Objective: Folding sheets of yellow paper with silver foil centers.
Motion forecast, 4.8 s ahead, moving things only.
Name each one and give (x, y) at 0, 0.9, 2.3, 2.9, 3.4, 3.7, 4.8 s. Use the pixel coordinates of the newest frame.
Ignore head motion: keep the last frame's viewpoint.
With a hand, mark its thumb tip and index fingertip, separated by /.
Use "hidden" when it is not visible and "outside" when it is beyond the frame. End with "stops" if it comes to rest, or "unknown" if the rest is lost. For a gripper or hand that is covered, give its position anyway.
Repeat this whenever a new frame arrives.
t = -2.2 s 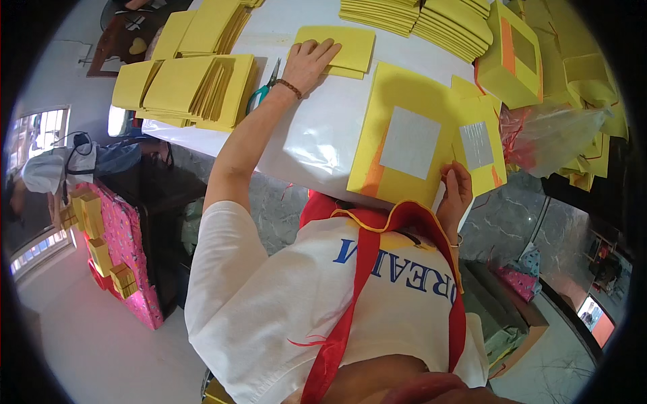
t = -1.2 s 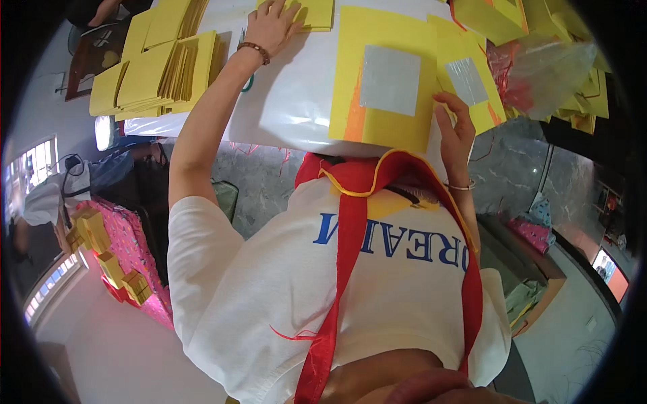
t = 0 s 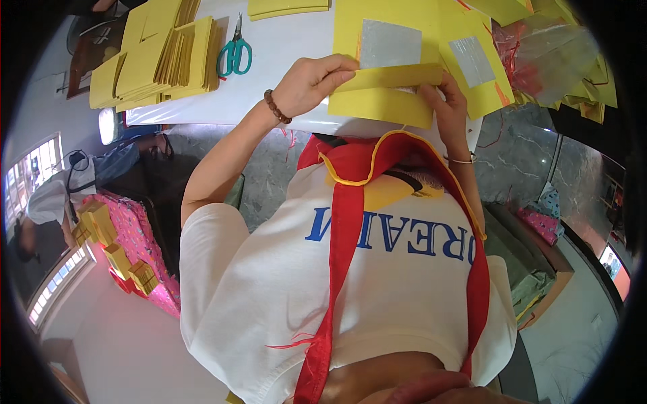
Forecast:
left hand: (349, 77)/(356, 70) (348, 119)/(373, 95) (339, 100)/(339, 95) (337, 97)/(342, 93) (344, 97)/(347, 50) (346, 81)/(357, 54) (348, 67)/(346, 61)
right hand: (422, 88)/(423, 77) (423, 86)/(422, 77) (431, 83)/(425, 77) (456, 82)/(429, 70) (424, 87)/(426, 73) (416, 95)/(425, 71) (423, 82)/(422, 71)

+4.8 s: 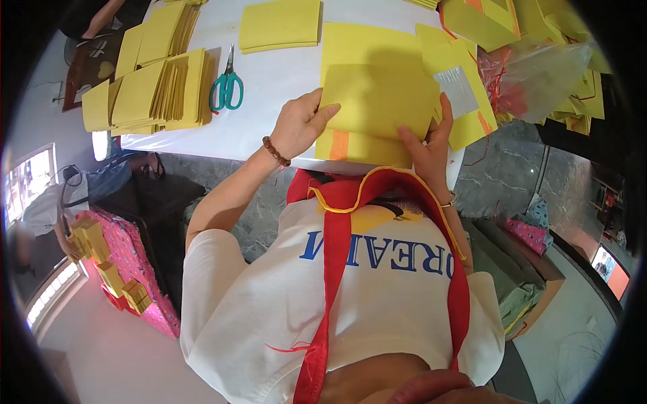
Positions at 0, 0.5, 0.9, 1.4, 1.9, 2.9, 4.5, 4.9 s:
yellow paper sheet with silver foil: (376, 99) (372, 94) (372, 93) (375, 100) (378, 95) (385, 79) (280, 21) (280, 21)
left hand: (335, 108)/(333, 100) (333, 97)/(323, 69) (326, 77)/(321, 42) (381, 125)/(391, 89) (372, 135)/(386, 102) (363, 98)/(389, 77) (300, 48)/(304, 28) (313, 119)/(304, 98)
right hand: (406, 122)/(406, 110) (401, 116)/(401, 103) (399, 114)/(401, 102) (400, 120)/(407, 101) (383, 153)/(391, 120) (431, 131)/(429, 109) (427, 125)/(426, 107) (433, 131)/(420, 117)

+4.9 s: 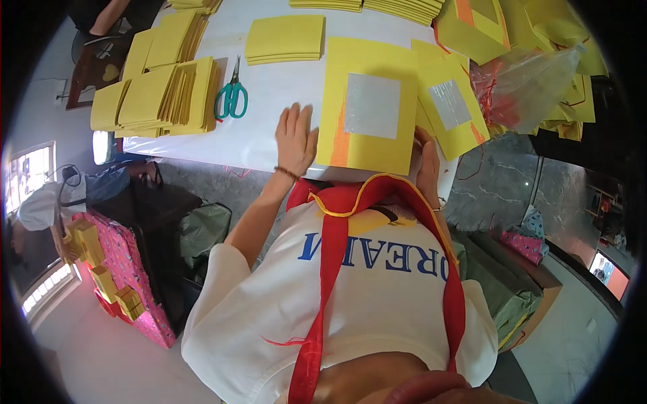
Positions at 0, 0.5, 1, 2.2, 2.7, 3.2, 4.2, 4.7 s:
left hand: (313, 130)/(306, 109) (303, 145)/(302, 127) (303, 146)/(302, 127) (308, 150)/(314, 133) (307, 96)/(324, 90) (319, 91)/(340, 90) (322, 155)/(333, 139) (321, 136)/(321, 132)
right hand: (427, 142)/(415, 129) (409, 143)/(404, 134) (406, 144)/(402, 134) (403, 148)/(410, 135) (426, 126)/(415, 108) (425, 123)/(410, 104) (384, 147)/(379, 138) (414, 144)/(387, 132)

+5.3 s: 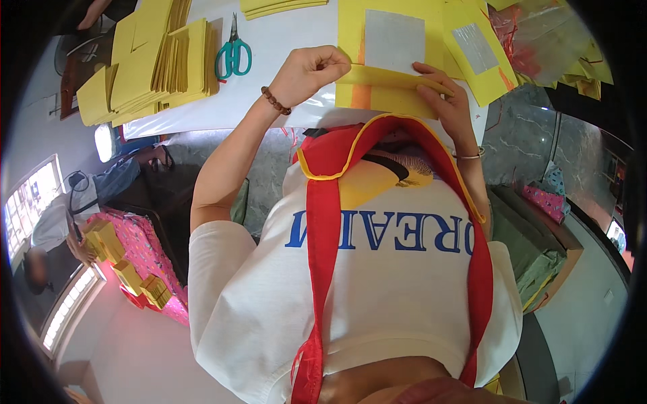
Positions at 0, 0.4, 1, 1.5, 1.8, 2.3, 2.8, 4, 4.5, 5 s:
yellow paper sheet with silver foil: (393, 42) (393, 40) (396, 51) (395, 50) (389, 49) (391, 45) (395, 50) outside outside outside
left hand: (341, 71)/(342, 71) (353, 75)/(351, 64) (333, 76)/(359, 65) (347, 65)/(341, 62) (346, 59)/(331, 29) (347, 49)/(326, 15) (400, 88)/(411, 53) outside outside (300, 7)/outside
right hand: (419, 89)/(415, 70) (421, 81)/(418, 70) (435, 102)/(428, 90) (426, 89)/(425, 73) (428, 75)/(430, 56) (424, 76)/(428, 57) (424, 85)/(431, 63) (438, 87)/(436, 76) stops

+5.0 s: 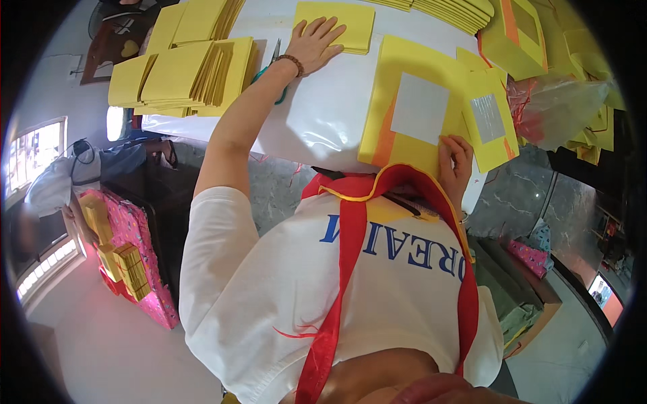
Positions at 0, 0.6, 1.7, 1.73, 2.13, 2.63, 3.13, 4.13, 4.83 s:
yellow paper sheet with silver foil: (418, 105) (418, 107) (417, 101) (417, 101) (417, 104) (417, 117) (416, 123) (420, 126) (412, 122)
left hand: (340, 48)/(342, 26) (380, 150)/(396, 136) (385, 122)/(387, 121) (385, 122)/(387, 121) (386, 120)/(391, 117) (365, 123)/(393, 116) (377, 123)/(374, 113) (400, 144)/(423, 113) (399, 161)/(420, 134)
right hand: (443, 150)/(443, 139) (442, 147)/(442, 136) (460, 141)/(451, 130) (460, 141)/(451, 130) (436, 144)/(444, 133) (439, 148)/(453, 132) (427, 149)/(431, 136) (432, 143)/(438, 126) (409, 178)/(412, 156)

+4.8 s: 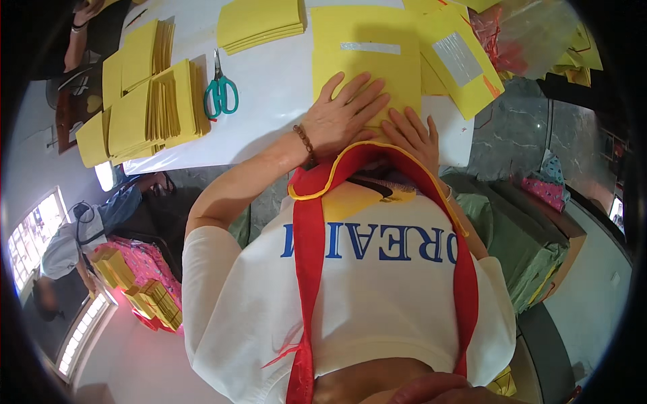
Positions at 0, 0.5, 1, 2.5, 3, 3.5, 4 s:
yellow paper sheet with silver foil: (370, 89) (372, 86) (255, 14) (260, 9) stops
yellow paper sheet with silver foil: (367, 30) (367, 30) (367, 30) (379, 47) (381, 51) stops
small yellow paper with silver foil: (457, 59) (457, 59) (456, 83) (487, 119) (460, 93) (467, 108) (467, 108)
left hand: (372, 133)/(384, 99) (372, 108)/(385, 86) (255, 28)/(270, 8) (382, 104)/(403, 72) (377, 109)/(394, 78) stops
right hand: (388, 147)/(384, 124) (434, 114)/(437, 89) (420, 118)/(415, 103) (425, 81)/(443, 57) (449, 88)/(469, 77) (460, 108)/(493, 82) (484, 90)/(500, 77)

